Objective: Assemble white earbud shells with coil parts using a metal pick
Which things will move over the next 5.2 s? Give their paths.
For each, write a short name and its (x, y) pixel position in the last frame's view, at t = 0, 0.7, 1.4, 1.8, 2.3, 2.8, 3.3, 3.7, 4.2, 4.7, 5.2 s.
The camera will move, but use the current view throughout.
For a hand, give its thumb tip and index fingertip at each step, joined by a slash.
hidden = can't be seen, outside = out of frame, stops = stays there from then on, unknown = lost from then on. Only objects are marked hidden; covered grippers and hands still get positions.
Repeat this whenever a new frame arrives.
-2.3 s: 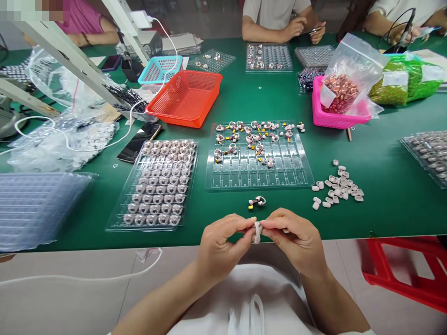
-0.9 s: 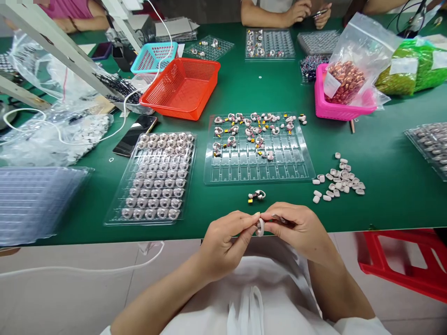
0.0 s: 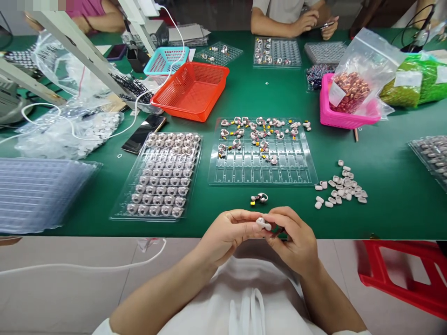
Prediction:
white clip-on earbud: (263, 224) (266, 225) (267, 226) (264, 224) (262, 233) (263, 247) (258, 255) (261, 252) (274, 244) (275, 246) (272, 249)
thin metal pick: (281, 234) (282, 236) (284, 235) (280, 235) hidden hidden hidden hidden hidden (297, 248) (299, 252)
left hand: (265, 226)/(267, 220) (268, 230)/(266, 220) (268, 230)/(266, 221) (266, 226)/(268, 218) (264, 234)/(265, 224) (267, 245)/(259, 224) (265, 252)/(257, 231) (267, 249)/(259, 227) (274, 268)/(275, 219) (275, 264)/(275, 222) (269, 258)/(272, 224)
right hand: (267, 230)/(263, 219) (267, 232)/(267, 220) (267, 233)/(267, 222) (269, 229)/(262, 219) (274, 231)/(266, 222) (268, 246)/(259, 237) (263, 254)/(255, 248) (260, 251)/(252, 247) (265, 243)/(262, 238) (267, 244)/(260, 240) (265, 247)/(259, 244)

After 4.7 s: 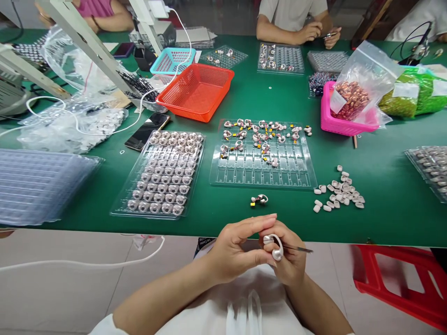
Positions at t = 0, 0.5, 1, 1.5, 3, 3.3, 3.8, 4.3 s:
white clip-on earbud: (275, 246) (272, 248) (261, 235) (258, 224) (251, 235) (248, 248) (140, 145) hidden
thin metal pick: (297, 248) (298, 253) (280, 247) (263, 243) (256, 257) (263, 255) hidden hidden
left hand: (275, 264)/(276, 223) (269, 258)/(274, 224) (258, 246)/(265, 214) (256, 219)/(254, 224) (257, 251)/(259, 221) (239, 254)/(247, 239) (145, 146)/(153, 144) (154, 155)/(170, 152)
right hand: (267, 244)/(260, 240) (265, 247)/(260, 244) (257, 235)/(253, 231) (261, 228)/(259, 217) (257, 242)/(248, 231) (253, 246)/(240, 231) unknown

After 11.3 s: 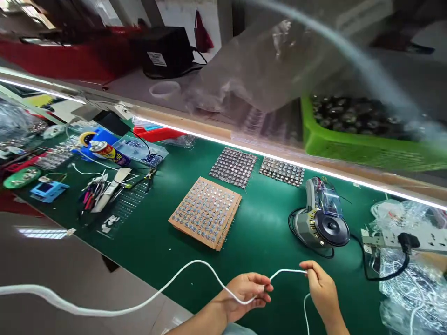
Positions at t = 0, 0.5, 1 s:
long white cable: (223, 286) (218, 268) (205, 245)
left hand: (267, 290)/(270, 283) (253, 279)/(258, 274) (236, 261)/(238, 260)
right hand: (310, 270)/(301, 268) (280, 242)/(276, 243) (257, 257)/(252, 250)

